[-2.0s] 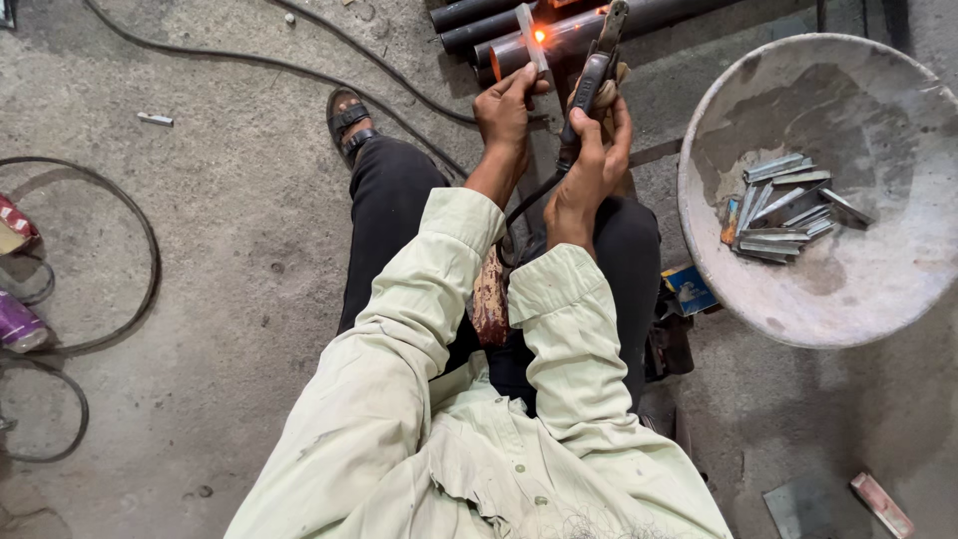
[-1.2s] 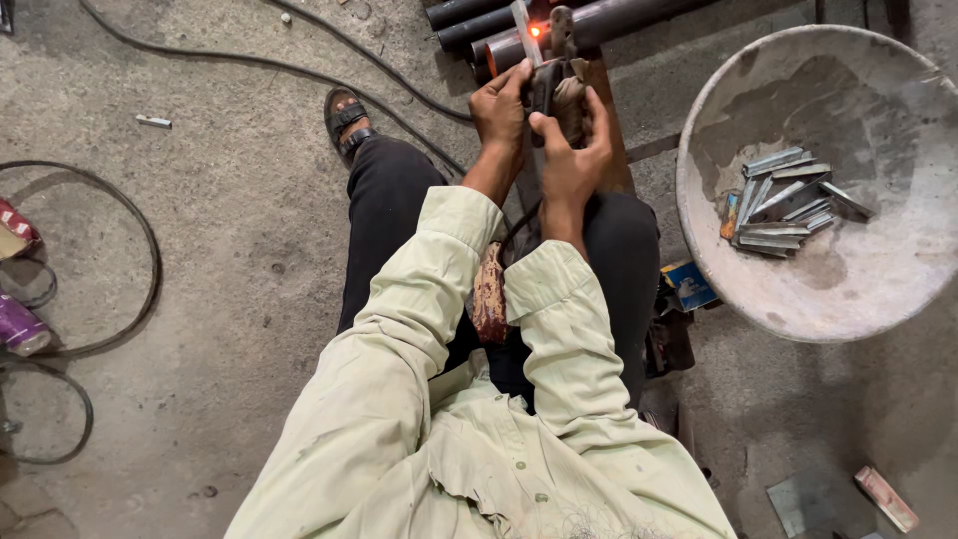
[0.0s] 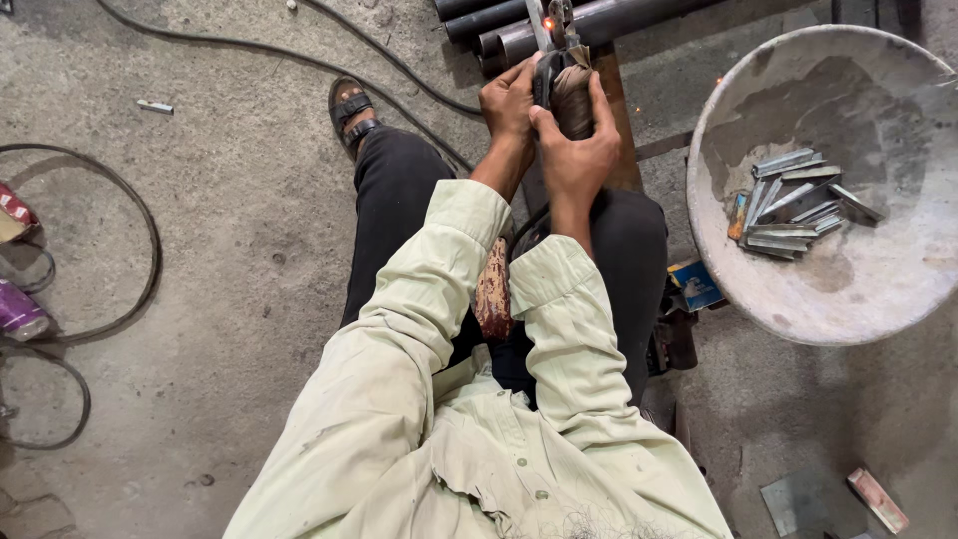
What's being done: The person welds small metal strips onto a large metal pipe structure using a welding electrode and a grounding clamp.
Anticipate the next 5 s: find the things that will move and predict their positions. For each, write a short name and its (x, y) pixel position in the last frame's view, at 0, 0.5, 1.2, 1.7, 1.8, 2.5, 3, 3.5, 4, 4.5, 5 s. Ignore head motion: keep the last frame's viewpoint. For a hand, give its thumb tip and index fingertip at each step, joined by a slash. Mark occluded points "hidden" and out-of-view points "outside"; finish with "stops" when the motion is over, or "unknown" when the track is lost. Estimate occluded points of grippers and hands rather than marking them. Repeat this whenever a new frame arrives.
welding electrode holder: (566, 78) (565, 78) (630, 81) (624, 97) (639, 96) (579, 124) (588, 134) (551, 128) (518, 115) (611, 143) (553, 120)
small metal strip: (539, 25) (539, 24) (540, 29) outside stops
long welding electrode rod: hidden hidden hidden hidden hidden hidden hidden (748, 239) (670, 524) (379, 296) (506, 124)
left hand: (532, 57)/(538, 56) (533, 54)/(540, 50) (535, 56)/(541, 53) (508, 48)/(531, 65) (516, 54)/(529, 73) (689, 254)/(686, 254) (719, 239)/(717, 239) (691, 266)/(693, 263) outside/(600, 536) (219, 266)/(256, 230) (512, 153)/(511, 109)
right hand: (538, 107)/(597, 68) (538, 108)/(596, 70) (647, 115)/(631, 99) (647, 118)/(630, 99) (650, 119)/(638, 96) (608, 151)/(600, 123) (584, 155)/(584, 121) (542, 184)/(560, 131) (487, 168)/(536, 110) (601, 169)/(590, 152) (538, 156)/(578, 129)

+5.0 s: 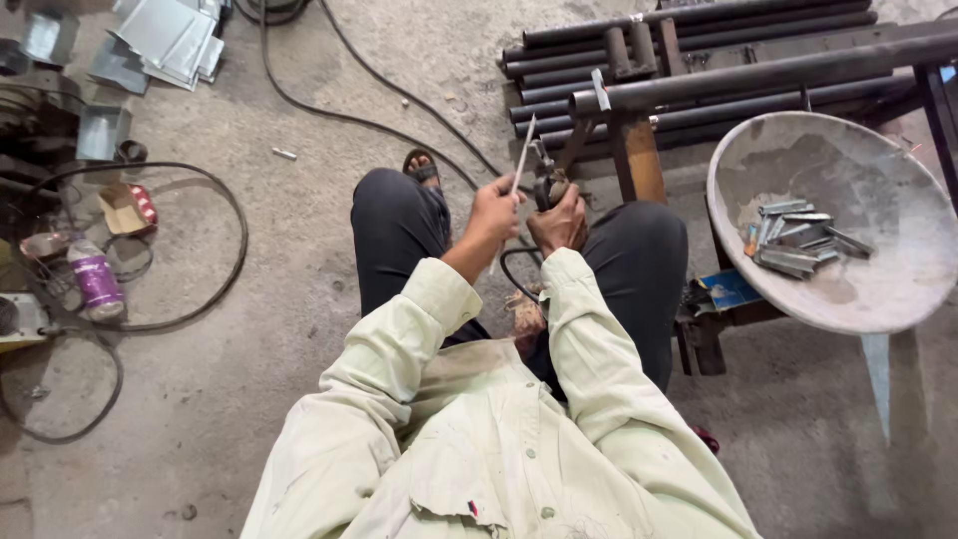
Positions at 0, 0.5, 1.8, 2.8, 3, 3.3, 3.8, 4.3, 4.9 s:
welding electrode holder: (549, 183) (582, 179) (593, 197) (604, 204) (596, 218) (699, 262) (593, 240) (604, 234) (630, 237)
long welding electrode rod: (516, 177) (458, 137) (459, 146) (476, 136) (495, 121) (665, 101) (578, 135) (587, 136) (609, 134)
left hand: (518, 196)/(521, 170) (462, 142)/(458, 131) (486, 141)/(495, 132) (480, 134)/(490, 116) (487, 118)/(490, 105) (516, 111)/(507, 81) (451, 99)/(448, 84) (450, 99)/(451, 90) (449, 102)/(451, 93)
right hand: (536, 207)/(567, 193) (579, 219)/(561, 192) (585, 236)/(572, 218) (584, 242)/(579, 221) (571, 250)/(568, 235) (656, 280)/(702, 250) (563, 260)/(612, 221) (570, 256)/(625, 216) (587, 255)/(660, 219)

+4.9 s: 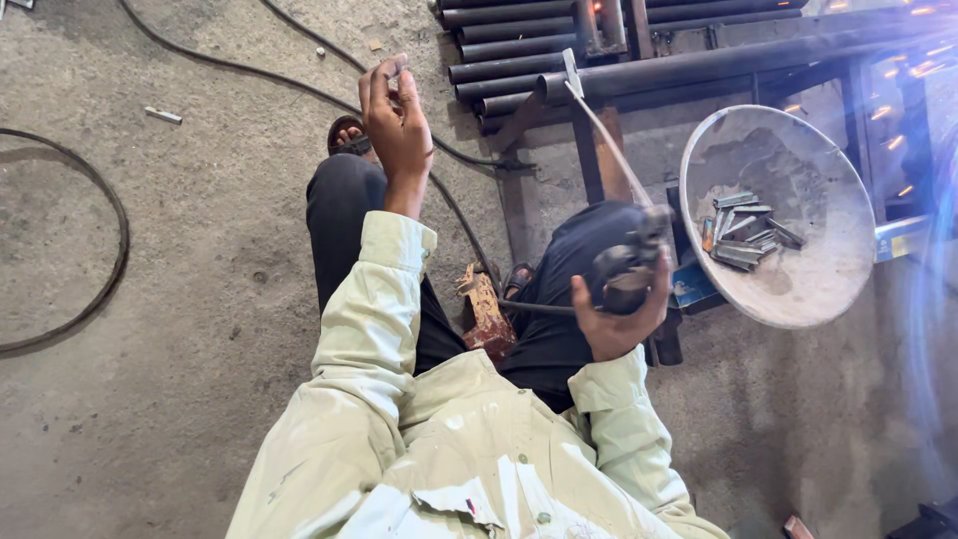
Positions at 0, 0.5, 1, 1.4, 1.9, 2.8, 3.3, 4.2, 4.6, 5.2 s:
welding electrode holder: (629, 266) (590, 277) (583, 275) (576, 272) (569, 271) (565, 268) (565, 275) stops
long welding electrode rod: (611, 145) (582, 163) (576, 164) (574, 161) (568, 160) (565, 162) stops
right hand: (578, 280)/(665, 252) (558, 293)/(618, 267) (551, 289)/(613, 262) (547, 285)/(605, 262) (544, 285)/(596, 262) (540, 284)/(593, 258) (540, 290)/(591, 266) stops

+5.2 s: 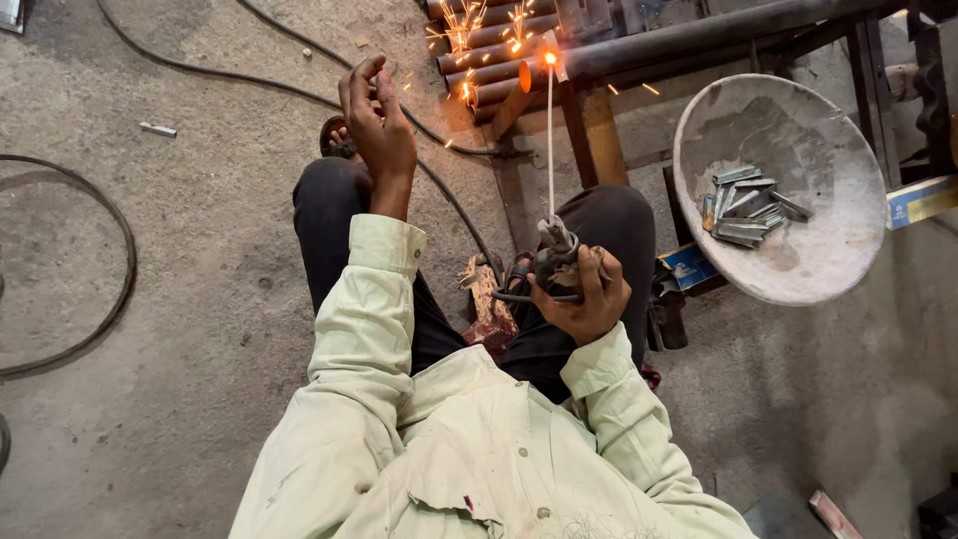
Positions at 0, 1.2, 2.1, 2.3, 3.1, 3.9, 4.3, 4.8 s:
welding electrode holder: (557, 258) (697, 231) (656, 240) (650, 238) (649, 241) (644, 242) (638, 242) (599, 258)
long welding electrode rod: (551, 144) (667, 104) (633, 127) (627, 125) (638, 140) (621, 137) (617, 137) (597, 150)
left hand: (381, 75)/(382, 57) (382, 77)/(383, 60) (401, 71)/(402, 54) (401, 74)/(403, 58) (385, 65)/(384, 46) (276, 43)/(284, 27) (274, 38)/(280, 18) (279, 40)/(287, 26)
right hand: (536, 274)/(581, 247) (653, 239)/(724, 224) (613, 253)/(677, 234) (606, 251)/(673, 231) (602, 254)/(668, 235) (601, 256)/(663, 235) (593, 257)/(661, 238) (549, 275)/(638, 251)

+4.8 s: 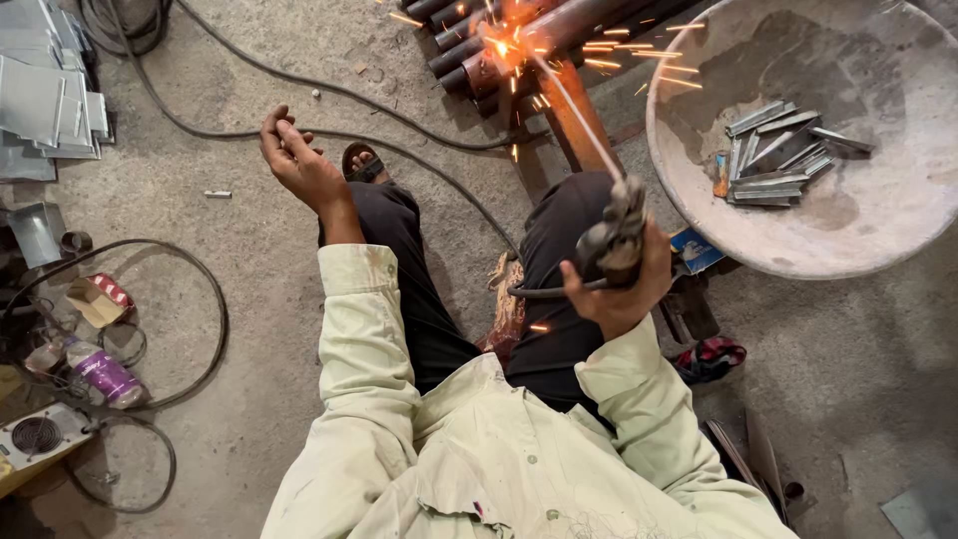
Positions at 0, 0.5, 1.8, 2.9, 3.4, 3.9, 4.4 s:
welding electrode holder: (615, 235) (617, 228) (665, 217) (700, 187) (694, 195) (688, 188) (692, 181)
long welding electrode rod: (581, 120) (569, 109) (620, 71) outside outside outside outside
left hand: (281, 125)/(286, 108) (283, 122)/(287, 104) (292, 115)/(297, 98) (514, 227)/(518, 211) (512, 221)/(514, 205) (515, 237)/(511, 220) (510, 239)/(511, 223)
right hand: (569, 265)/(656, 217) (568, 258)/(651, 210) (603, 242)/(698, 204) (726, 206)/(703, 165) (731, 207)/(698, 172) (727, 200)/(677, 173) (733, 196)/(684, 166)

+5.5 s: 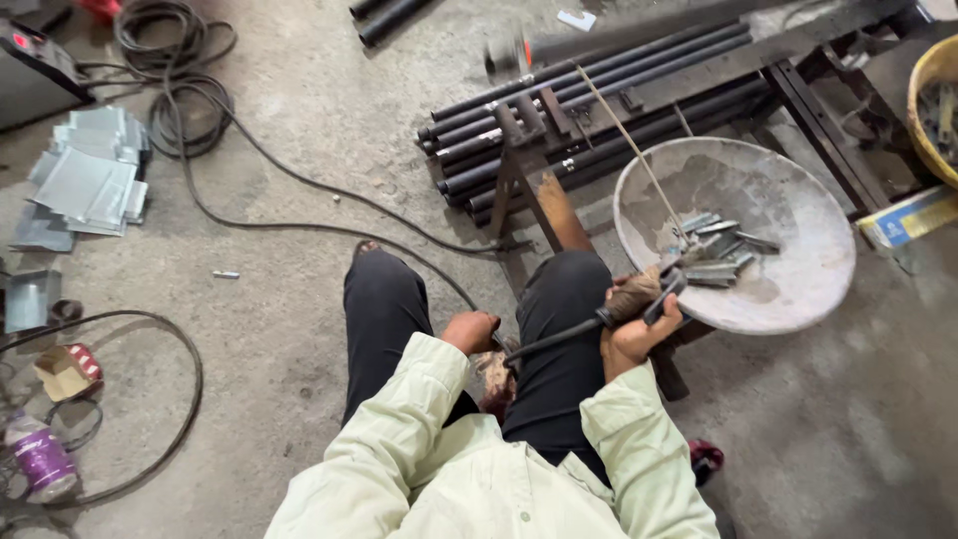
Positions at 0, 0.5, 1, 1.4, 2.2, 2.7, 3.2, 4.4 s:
welding electrode holder: (644, 293) (642, 287) (648, 296) (679, 338) (739, 380) (704, 357) (639, 275) (616, 273)
long welding electrode rod: (632, 145) (625, 141) (650, 150) (699, 181) (812, 249) (735, 225) (621, 166) (584, 149)
small metal strip: hidden hidden hidden hidden hidden (509, 216) (447, 228) (490, 193)
left hand: (496, 346)/(492, 328) (502, 356)/(500, 339) (497, 349)/(498, 338) (598, 256)/(605, 252) (710, 274)/(710, 270) (523, 213)/(523, 204) (443, 230)/(447, 223) (499, 207)/(502, 212)
right hand: (679, 300)/(640, 273) (678, 294)/(638, 270) (681, 302)/(644, 274) (702, 355)/(673, 323) (754, 401)/(737, 365) (725, 372)/(699, 343) (629, 287)/(643, 263) (623, 286)/(620, 259)

